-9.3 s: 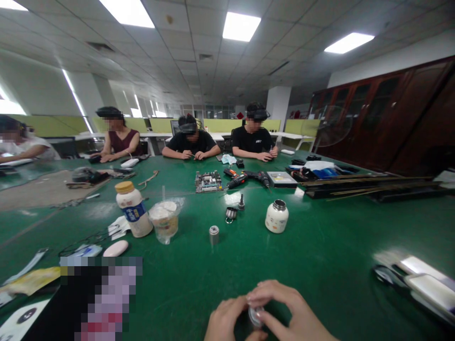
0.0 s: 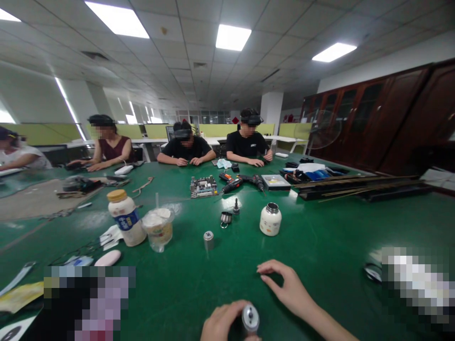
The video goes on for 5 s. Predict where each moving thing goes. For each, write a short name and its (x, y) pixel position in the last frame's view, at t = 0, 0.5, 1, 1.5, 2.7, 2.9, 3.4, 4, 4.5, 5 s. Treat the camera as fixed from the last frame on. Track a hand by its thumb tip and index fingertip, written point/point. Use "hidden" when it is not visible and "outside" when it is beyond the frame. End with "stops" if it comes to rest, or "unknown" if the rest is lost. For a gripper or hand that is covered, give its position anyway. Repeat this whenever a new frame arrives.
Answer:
right hand: (262, 275)/(257, 271) (262, 277)/(259, 280) (257, 315)/(256, 335) (254, 326)/(248, 318) (245, 337)/(248, 317) (246, 336)/(249, 319) (248, 334)/(246, 316) (245, 338)/(246, 315) (245, 339)/(245, 316) (247, 333)/(245, 316)

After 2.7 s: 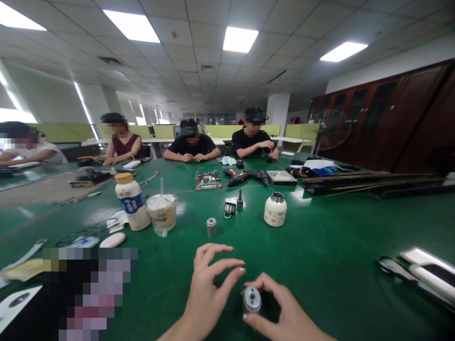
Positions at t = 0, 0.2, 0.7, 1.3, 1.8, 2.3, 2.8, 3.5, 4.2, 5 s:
left hand: (239, 270)/(244, 267) (249, 288)/(255, 287) (245, 297)/(257, 273) (233, 268)/(232, 249) (247, 286)/(245, 271) (245, 300)/(252, 266) (228, 264)/(227, 250) (244, 298)/(251, 270) (227, 263)/(227, 250) (244, 299)/(250, 269)
right hand: (247, 319)/(250, 300) (247, 318)/(251, 302) (250, 317)/(248, 299) (247, 320)/(248, 298) (247, 322)/(247, 300) (249, 317)/(247, 300) (247, 322)/(247, 297) (251, 320)/(247, 300) (243, 321)/(238, 290) (244, 318)/(239, 301)

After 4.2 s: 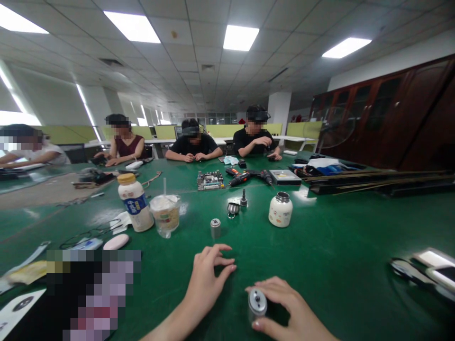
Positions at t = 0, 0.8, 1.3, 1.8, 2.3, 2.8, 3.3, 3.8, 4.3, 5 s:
small silver cylindrical motor: (257, 306) (256, 303) (256, 306) (258, 306) (256, 306) (254, 307) (250, 300) stops
left hand: (233, 265)/(232, 252) (252, 304)/(258, 273) (230, 264)/(229, 250) (251, 290)/(248, 273) (256, 328)/(246, 274) (250, 323)/(252, 284) (246, 320)/(253, 289) (250, 316)/(254, 288) (248, 315)/(244, 274) (233, 263)/(237, 262)
right hand: (251, 327)/(245, 294) (252, 324)/(246, 306) (250, 327)/(242, 298) (252, 324)/(246, 305) (274, 322)/(252, 283) (252, 294)/(248, 293) (255, 269)/(249, 256) (250, 280)/(247, 280) (259, 287)/(253, 277) (246, 316)/(242, 293)

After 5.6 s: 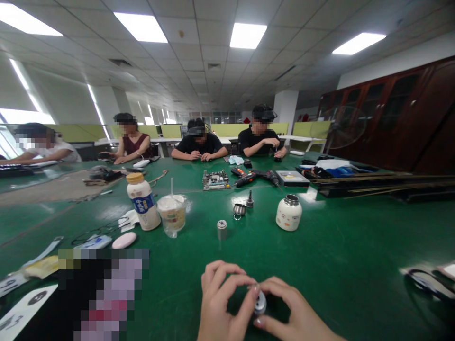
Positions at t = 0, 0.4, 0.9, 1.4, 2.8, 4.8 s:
small silver cylindrical motor: (259, 305) (258, 306) (256, 306) (251, 316) (252, 316) (255, 319)
left hand: (249, 283)/(254, 282) (250, 296)/(260, 292) (251, 316)/(250, 277) (247, 335)/(251, 296) (253, 335)/(253, 301) unknown
right hand: (255, 323)/(250, 300) (255, 320)/(247, 297) (266, 306)/(250, 294) (260, 270)/(255, 270) (259, 313)/(256, 309) (252, 336)/(249, 314)

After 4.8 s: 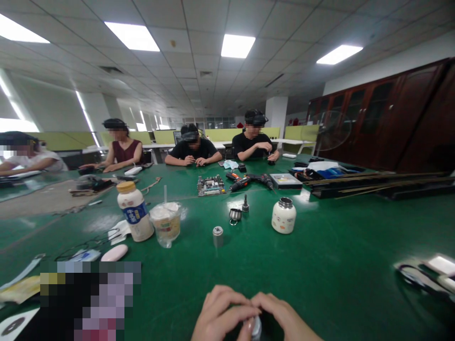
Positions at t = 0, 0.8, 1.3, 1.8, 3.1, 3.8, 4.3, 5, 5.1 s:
right hand: outside/(248, 324) (255, 280)/(253, 283) (260, 275)/(256, 271) (250, 320)/(248, 320) outside/(246, 317) outside/(249, 325) outside/(249, 325) outside/(251, 322) outside/(249, 318)

